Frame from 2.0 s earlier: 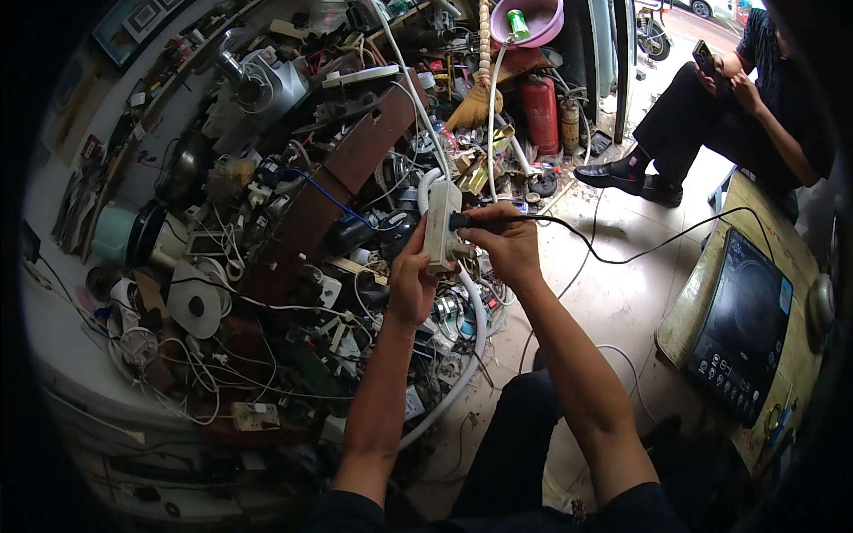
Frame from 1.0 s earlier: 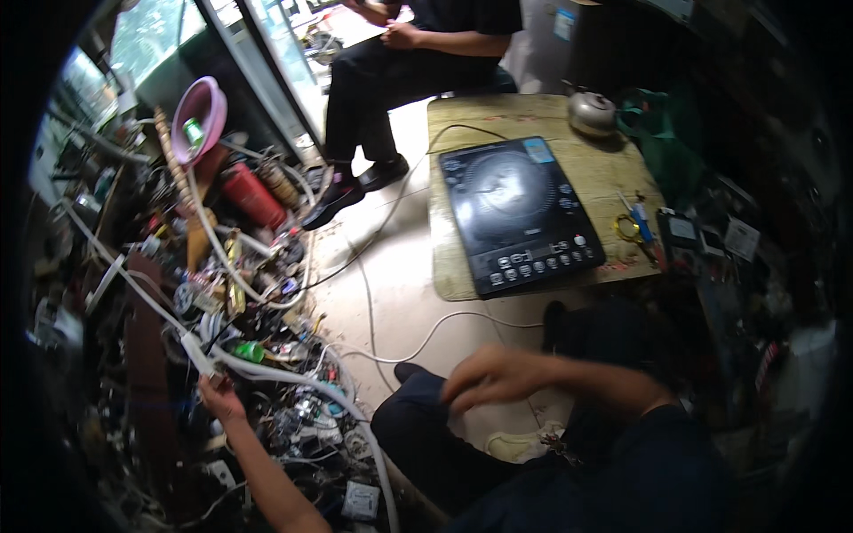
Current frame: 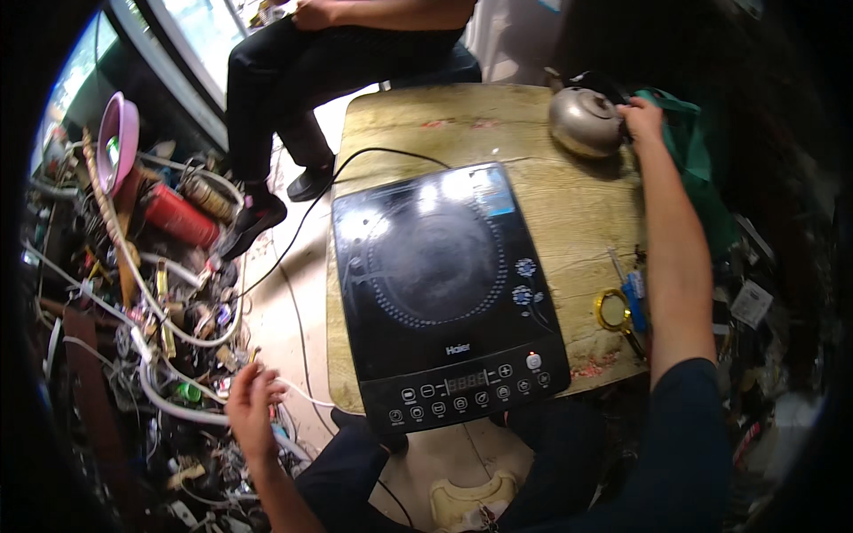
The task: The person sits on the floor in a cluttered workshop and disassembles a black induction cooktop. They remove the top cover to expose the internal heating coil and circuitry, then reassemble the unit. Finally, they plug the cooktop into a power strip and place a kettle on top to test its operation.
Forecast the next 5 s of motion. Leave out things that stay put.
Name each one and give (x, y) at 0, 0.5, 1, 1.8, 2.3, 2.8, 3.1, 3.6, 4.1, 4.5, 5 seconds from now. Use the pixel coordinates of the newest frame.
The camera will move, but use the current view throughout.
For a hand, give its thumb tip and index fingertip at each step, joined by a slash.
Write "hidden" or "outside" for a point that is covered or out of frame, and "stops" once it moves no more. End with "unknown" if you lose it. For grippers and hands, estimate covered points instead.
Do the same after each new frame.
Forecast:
metal kettle: (585, 121) (592, 123) (566, 168) (401, 280) (419, 269) (440, 278) stops
black induction cooktop: (445, 293) (445, 293) (449, 294) (453, 309) (452, 311) (451, 311) (450, 315) (459, 328) (450, 329) (449, 322) (450, 313)
left hand: (254, 378)/(252, 364) (350, 333)/(349, 315) (368, 325)/(376, 319) (376, 321)/(383, 317) (368, 320)/(377, 317) (356, 313)/(373, 321) (353, 310)/(372, 319) (353, 353)/(370, 367) (355, 361)/(366, 374) (369, 389)/(380, 391) (392, 401)/(397, 394)
right hand: (614, 103)/(624, 97) (615, 67)/(615, 70) (629, 63)/(620, 63) (440, 161)/(439, 148) (511, 178)/(516, 141) (586, 312)/(567, 299) (576, 314)/(562, 298) (564, 350)/(556, 364) (559, 351)/(550, 360) (555, 352)/(541, 352) (547, 357)/(537, 356)

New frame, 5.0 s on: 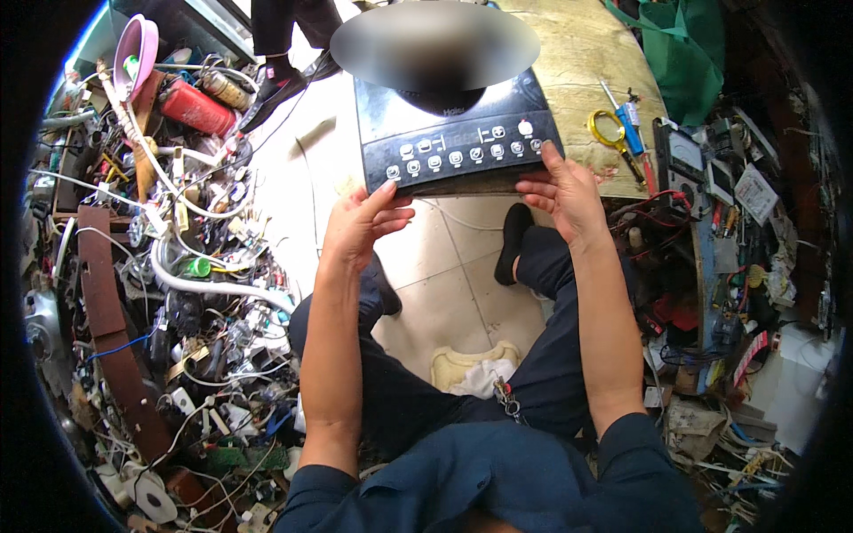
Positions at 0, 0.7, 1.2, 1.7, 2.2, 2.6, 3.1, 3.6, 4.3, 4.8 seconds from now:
left hand: (391, 182)/(397, 187) (363, 137)/(378, 152) (357, 134)/(376, 142) stops
right hand: (543, 148)/(535, 159) (535, 133)/(548, 112) (584, 108)/(586, 102) (510, 175)/(529, 137) (538, 185)/(553, 158) (535, 193)/(545, 163) (559, 180)/(546, 149) (479, 232)/(477, 209) (377, 336)/(367, 318) (421, 304)/(411, 294)

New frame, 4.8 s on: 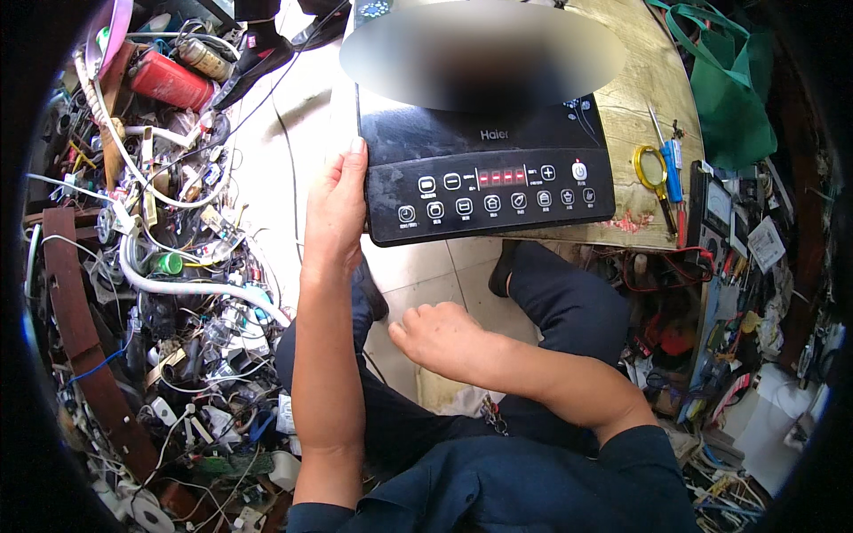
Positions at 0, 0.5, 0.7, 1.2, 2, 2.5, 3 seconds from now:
right hand: (421, 341)/(410, 329) (422, 326)/(415, 316) (425, 332)/(414, 319) (425, 333)/(416, 321) (428, 336)/(410, 318) (426, 389)/(407, 380) (457, 508)/outside

